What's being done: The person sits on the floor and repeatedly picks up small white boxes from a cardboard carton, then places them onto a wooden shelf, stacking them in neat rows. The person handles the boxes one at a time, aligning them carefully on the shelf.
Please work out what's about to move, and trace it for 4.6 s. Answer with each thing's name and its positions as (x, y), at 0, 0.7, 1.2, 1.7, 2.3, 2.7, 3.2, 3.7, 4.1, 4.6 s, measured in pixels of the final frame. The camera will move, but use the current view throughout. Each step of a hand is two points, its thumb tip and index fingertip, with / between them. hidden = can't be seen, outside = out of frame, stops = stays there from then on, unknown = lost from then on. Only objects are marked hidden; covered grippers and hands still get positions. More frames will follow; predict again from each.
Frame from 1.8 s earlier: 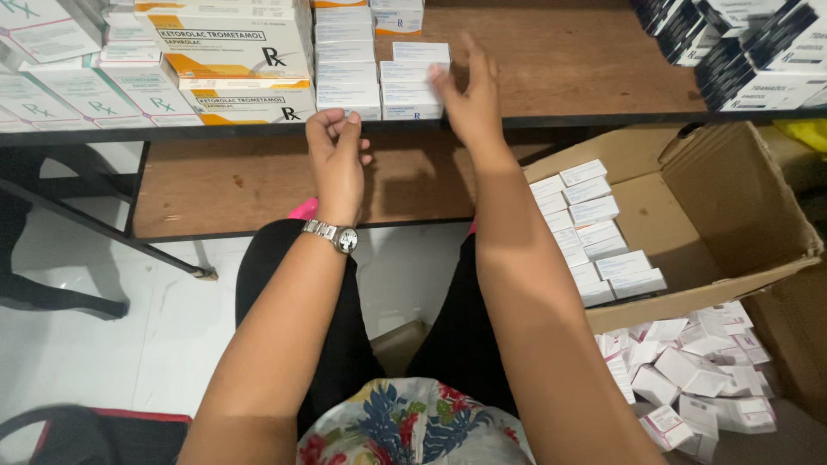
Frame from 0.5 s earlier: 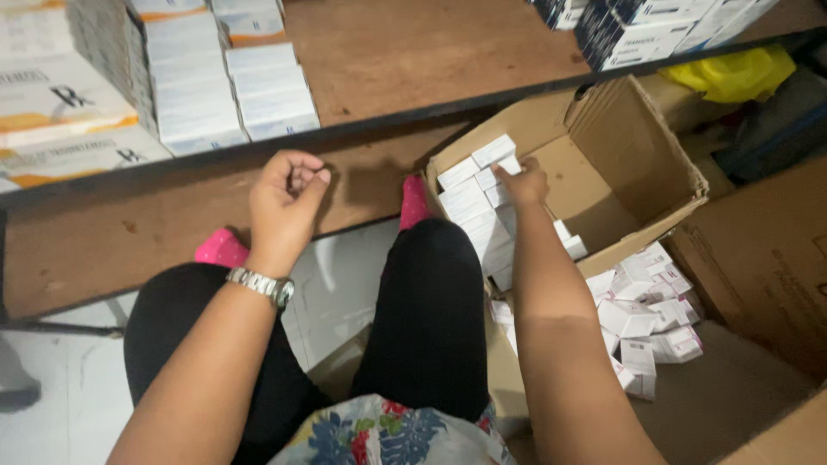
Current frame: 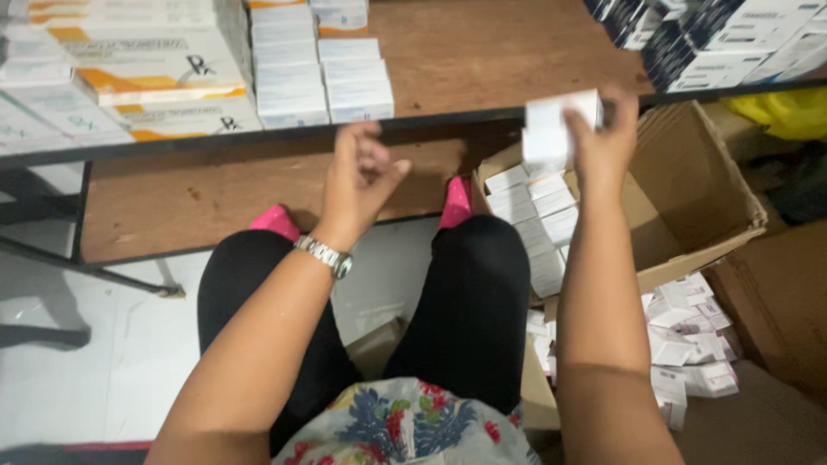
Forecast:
small white and orange medicine box: (563, 112) (338, 153) (385, 124) (364, 97) (354, 96) (354, 96) hidden hidden hidden hidden
small white and orange medicine box: (547, 147) (325, 168) (300, 144) (300, 143) (320, 143) (360, 132) (372, 110) (375, 107) (359, 109) (368, 107)
left hand: (407, 167)/(378, 128) (341, 163)/(317, 146) (283, 127)/(278, 138) (283, 125)/(276, 134) (309, 153)/(293, 127) (316, 154)/(287, 117) (314, 146)/(287, 123) (311, 144)/(291, 126) (316, 144)/(299, 128) (318, 146)/(306, 128)
right hand: (566, 114)/(599, 92) (358, 173)/(343, 138) (402, 137)/(398, 103) (381, 110)/(377, 73) (393, 111)/(391, 56) (372, 143)/(364, 103) (382, 118)/(381, 86) (385, 117)/(386, 87) (359, 130)/(358, 78) (360, 134)/(366, 72)

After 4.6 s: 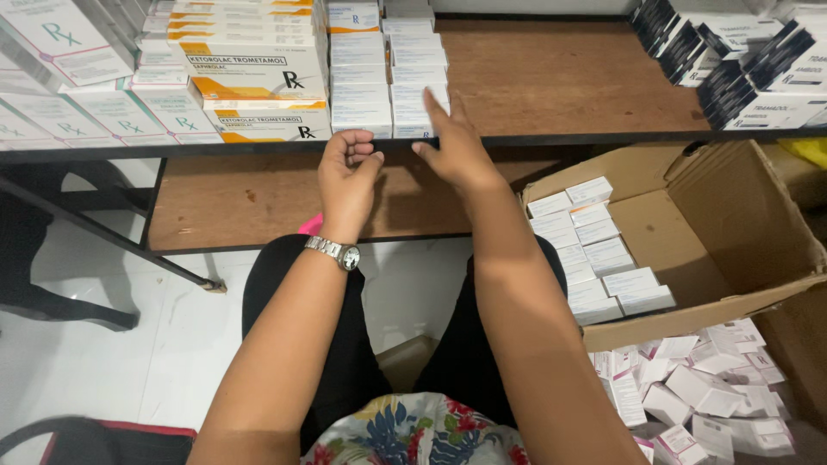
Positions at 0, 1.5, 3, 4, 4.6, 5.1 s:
small white and orange medicine box: hidden hidden (542, 164) (391, 93) (366, 93) hidden
small white and orange medicine box: hidden hidden (567, 200) (291, 128) (347, 137) (376, 101)
left hand: (378, 155)/(369, 139) (407, 164)/(401, 150) (491, 232)/(461, 141) (266, 132)/(250, 132) (342, 128)/(314, 117) (297, 128)/(290, 123)
right hand: (416, 146)/(428, 89) (535, 128)/(538, 106) (570, 175)/(561, 155) (395, 109)/(406, 62) (380, 135)/(374, 93) (391, 110)/(393, 81)

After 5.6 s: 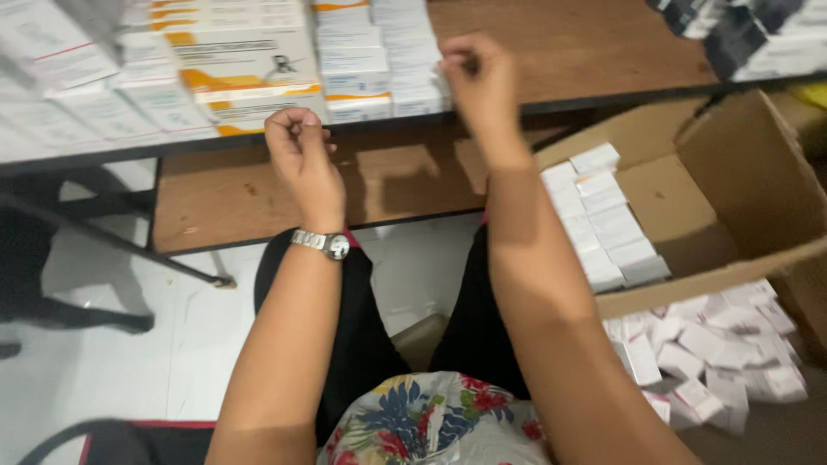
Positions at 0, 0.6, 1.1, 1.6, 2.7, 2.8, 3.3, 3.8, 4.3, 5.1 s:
small white and orange medicine box: hidden hidden hidden hidden (460, 167) (436, 155) (361, 101) (347, 97) (347, 85) hidden
small white and orange medicine box: hidden hidden hidden hidden (451, 136) (421, 125) (315, 83) (204, 114) (279, 114) (352, 94)
left hand: (309, 116)/(306, 117) (341, 110)/(343, 121) (354, 115)/(355, 124) (354, 122)/(356, 131) (465, 198)/(439, 121) (443, 169)/(411, 112) (371, 138)/(317, 95) (233, 134)/(206, 122) (294, 130)/(252, 115) (341, 133)/(297, 98)
right hand: (435, 63)/(443, 47) (562, 222)/(585, 207) (549, 202)/(583, 200) (569, 197)/(593, 195) (468, 128)/(457, 121) (470, 108)/(443, 105) (380, 100)/(392, 76) (368, 123)/(337, 87) (376, 105)/(334, 70) (371, 109)/(363, 70)

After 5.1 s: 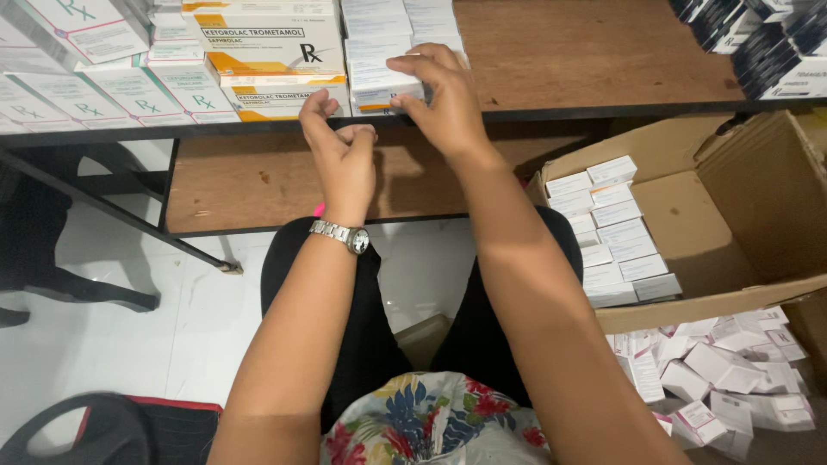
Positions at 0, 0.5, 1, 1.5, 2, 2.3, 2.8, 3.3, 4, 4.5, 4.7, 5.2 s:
small white and orange medicine box: hidden hidden hidden (619, 239) (623, 224) (670, 190) (478, 120) (399, 107) (381, 74) (379, 85) stops
small white and orange medicine box: hidden hidden hidden hidden (605, 236) (638, 212) (471, 162) (397, 152) (384, 166) (388, 167) (389, 168) (396, 170)
left hand: (363, 126)/(322, 88) (373, 129)/(327, 90) (402, 134)/(402, 122) (424, 142)/(424, 134) (428, 148)/(428, 138) (430, 151)/(430, 143) (475, 184)/(424, 102) (410, 152)/(376, 90) (396, 168)/(353, 123) (401, 170)/(357, 125) (402, 171)/(359, 129) (409, 173)/(371, 127)
right hand: (396, 105)/(391, 64) (389, 90)/(409, 30) (589, 173)/(604, 152) (602, 241)/(637, 234) (619, 225)/(654, 225) (676, 184)/(700, 190) (492, 142)/(512, 101) (420, 95)/(411, 76) (400, 97)/(413, 49) (398, 93)/(407, 45) (404, 86)/(416, 41) outside

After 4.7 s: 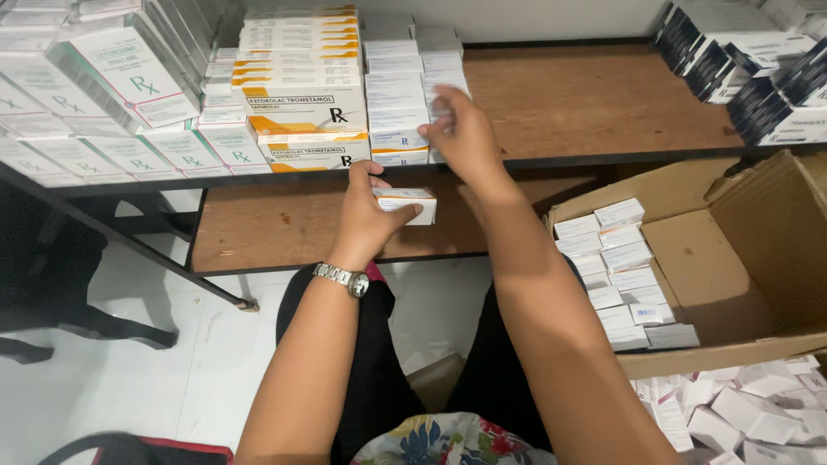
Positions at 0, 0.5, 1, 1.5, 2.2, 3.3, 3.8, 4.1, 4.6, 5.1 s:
small white and orange medicine box: (406, 205) (413, 207) (418, 207) (414, 173) (416, 139) (392, 131) stops
left hand: (419, 209)/(379, 171) (425, 211)/(390, 169) (428, 208)/(388, 156) (390, 161)/(389, 159) (402, 176)/(365, 144) (420, 200)/(386, 152) (432, 206)/(411, 153) (429, 206)/(412, 158) (445, 205)/(437, 168) (459, 210)/(457, 191)
right hand: (420, 132)/(431, 92) (432, 48)/(431, 54) (456, 47)/(457, 42) (444, 192)/(421, 150) (428, 145)/(429, 125) (405, 134)/(414, 106) (391, 136)/(425, 86) (438, 117)/(473, 62) (605, 248)/(617, 235) (567, 252)/(599, 233)

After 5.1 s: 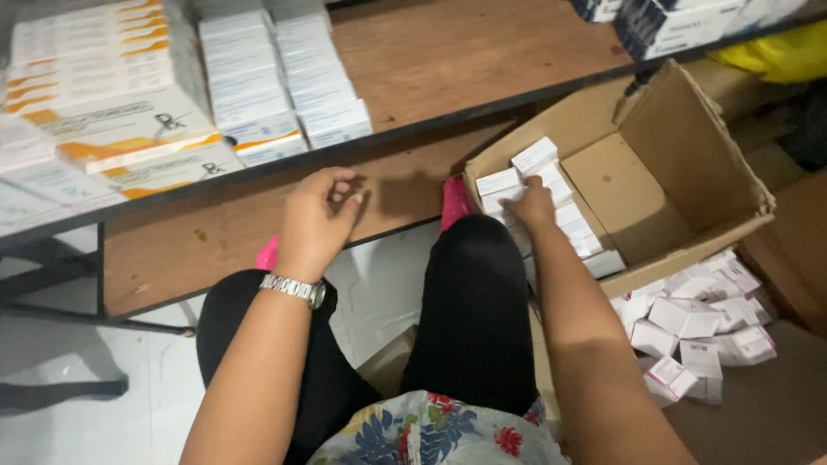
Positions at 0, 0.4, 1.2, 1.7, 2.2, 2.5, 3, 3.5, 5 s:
small white and orange medicine box: (508, 200) (516, 183) (352, 89) (323, 104) (323, 104) (323, 104) (323, 104) (323, 104) hidden
small white and orange medicine box: hidden hidden hidden hidden (527, 235) (533, 227) (406, 198) (350, 115) (323, 102)
left hand: (358, 196)/(351, 176) (352, 198)/(345, 177) (339, 201)/(330, 179) (333, 199)/(325, 181) (343, 202)/(333, 183) (360, 206)/(352, 186) (402, 210)/(392, 170) (334, 163)/(287, 131) (353, 168)/(341, 159)
right hand: (501, 204)/(528, 178) (532, 199)/(540, 172) (379, 100)/(380, 58) (419, 105)/(422, 53) (522, 260)/(518, 228) (534, 237)/(535, 219) (419, 221)/(415, 177) (369, 130)/(353, 88) (502, 209)/(508, 184)

